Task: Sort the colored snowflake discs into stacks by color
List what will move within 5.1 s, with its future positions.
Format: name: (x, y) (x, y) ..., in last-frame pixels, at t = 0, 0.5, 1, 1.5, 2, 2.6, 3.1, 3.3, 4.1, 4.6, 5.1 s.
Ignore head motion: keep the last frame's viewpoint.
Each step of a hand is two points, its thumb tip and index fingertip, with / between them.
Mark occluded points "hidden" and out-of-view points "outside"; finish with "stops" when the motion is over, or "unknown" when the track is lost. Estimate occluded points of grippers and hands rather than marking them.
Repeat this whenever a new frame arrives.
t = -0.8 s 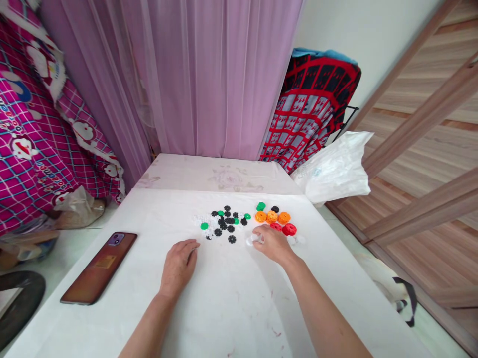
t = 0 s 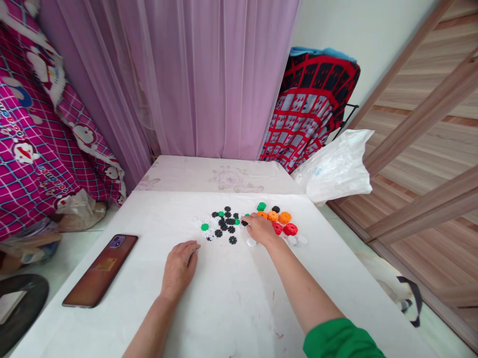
white snowflake disc: hidden (244, 225) (254, 231) (252, 240) (252, 240) hidden hidden hidden hidden hidden hidden
white snowflake disc: hidden hidden hidden hidden hidden hidden (240, 225) (242, 224) (254, 231) (253, 240) (253, 241)
right hand: (250, 226)/(242, 222) (246, 229)/(245, 226) (254, 235)/(251, 229) (256, 244)/(252, 239) (255, 245)/(251, 238) (238, 232)/(233, 232) (244, 231)/(238, 231) (244, 229)/(240, 230) (252, 235)/(251, 225) (256, 243)/(253, 232) (243, 220)/(242, 214)

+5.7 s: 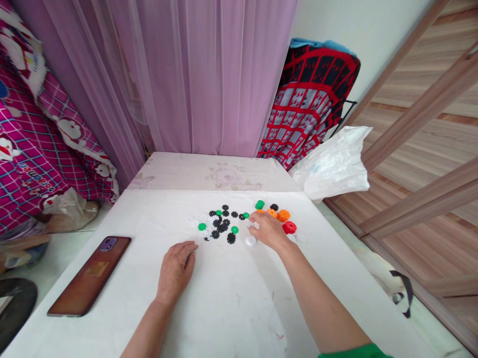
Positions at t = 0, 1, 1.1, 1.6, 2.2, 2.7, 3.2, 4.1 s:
white snowflake disc: hidden hidden hidden hidden hidden (236, 221) (248, 221) (251, 239)
right hand: (253, 228)/(249, 222) (227, 224)/(222, 219) (216, 226)/(210, 219) (235, 229)/(228, 229) (242, 223)/(237, 227) (237, 223)/(235, 220) (246, 225)/(243, 220) (255, 250)/(250, 246)

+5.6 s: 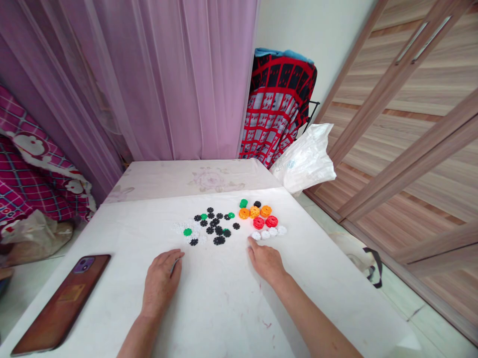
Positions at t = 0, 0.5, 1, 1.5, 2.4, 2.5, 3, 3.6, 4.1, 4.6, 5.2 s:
green snowflake disc: (226, 232) (226, 232) (224, 228) (218, 230) (208, 236) stops
black snowflake disc: (236, 226) (236, 226) (236, 226) (236, 226) (224, 229) (224, 230) (223, 228) (257, 202) (257, 203) (257, 203) hidden
black snowflake disc: (226, 217) (226, 217) (226, 217) (226, 217) (226, 217) (226, 217) (226, 217) (226, 217) (226, 217) (227, 218) (249, 201)
left hand: (179, 260)/(183, 255) (179, 259)/(184, 253) (197, 258)/(197, 243) (198, 258)/(198, 241) (178, 243)/(177, 230) (172, 237)/(171, 225) (168, 234)/(167, 224) (170, 235)/(168, 225) stops
right hand: (250, 248)/(249, 239) (221, 262)/(215, 259) (213, 249)/(209, 239) (212, 239)/(216, 226) (228, 234)/(226, 225) (226, 233)/(225, 223) (225, 229)/(228, 215) (257, 203)/(261, 193) (259, 200)/(255, 198) (230, 220)/(226, 216) (249, 205)/(247, 196)

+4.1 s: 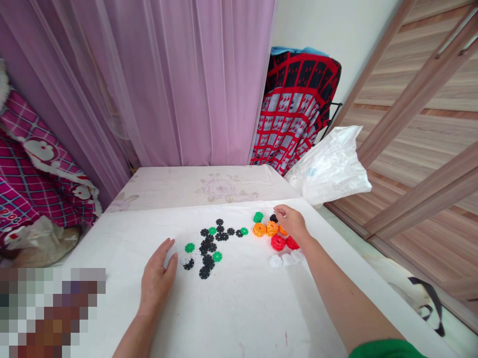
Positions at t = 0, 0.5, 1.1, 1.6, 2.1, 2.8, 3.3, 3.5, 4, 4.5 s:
stack of black discs: (274, 218) (274, 218) (274, 218) (274, 218) (273, 216) (270, 212) (242, 245) stops
black snowflake disc: (239, 234) (239, 233) (265, 214) (274, 215) hidden hidden hidden hidden hidden hidden
right hand: (277, 213)/(271, 210) (242, 236)/(237, 231) (266, 219)/(263, 208) (277, 218)/(274, 209) unknown

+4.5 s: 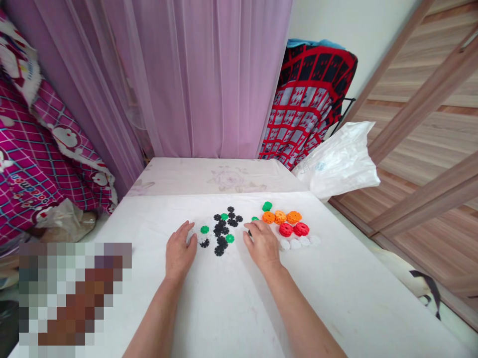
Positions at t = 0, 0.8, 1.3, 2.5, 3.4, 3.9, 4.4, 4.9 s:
green snowflake disc: (224, 217) (224, 217) (224, 217) (224, 217) (224, 217) (224, 217) (245, 200) (269, 201)
green snowflake disc: (230, 239) (246, 224) (269, 203) hidden hidden hidden hidden hidden
green snowflake disc: (255, 219) (255, 219) (255, 219) (259, 210) (265, 205) (268, 203) hidden hidden
right hand: (245, 233)/(243, 227) (248, 228)/(247, 221) (272, 205)/(271, 196) (262, 213)/(256, 206) (260, 205)/(256, 200) (228, 218)/(221, 215) (247, 205)/(241, 197) (272, 204)/(267, 200)

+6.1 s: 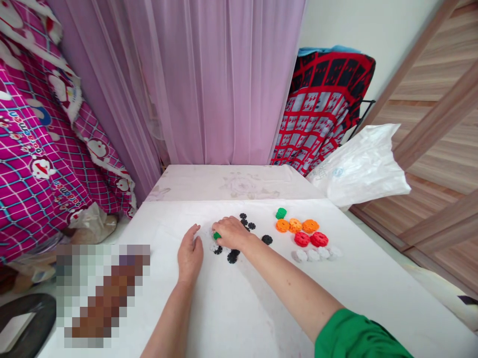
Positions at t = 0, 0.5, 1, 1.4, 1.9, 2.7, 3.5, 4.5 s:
green snowflake disc: (217, 236) (247, 214) (283, 209) stops
left hand: (196, 237)/(199, 227) (198, 237)/(200, 227) (200, 237)/(200, 228) (200, 237)/(200, 227) (200, 244)/(202, 233) (212, 252)/(210, 240) (254, 243)/(253, 236) (264, 240)/(259, 233)
right hand: (220, 238)/(215, 234) (251, 219)/(246, 211) (287, 211)/(283, 208) (287, 212)/(283, 210) (257, 276)/(249, 278) (262, 280)/(254, 282) (284, 274)/(275, 272) (282, 273)/(273, 271)

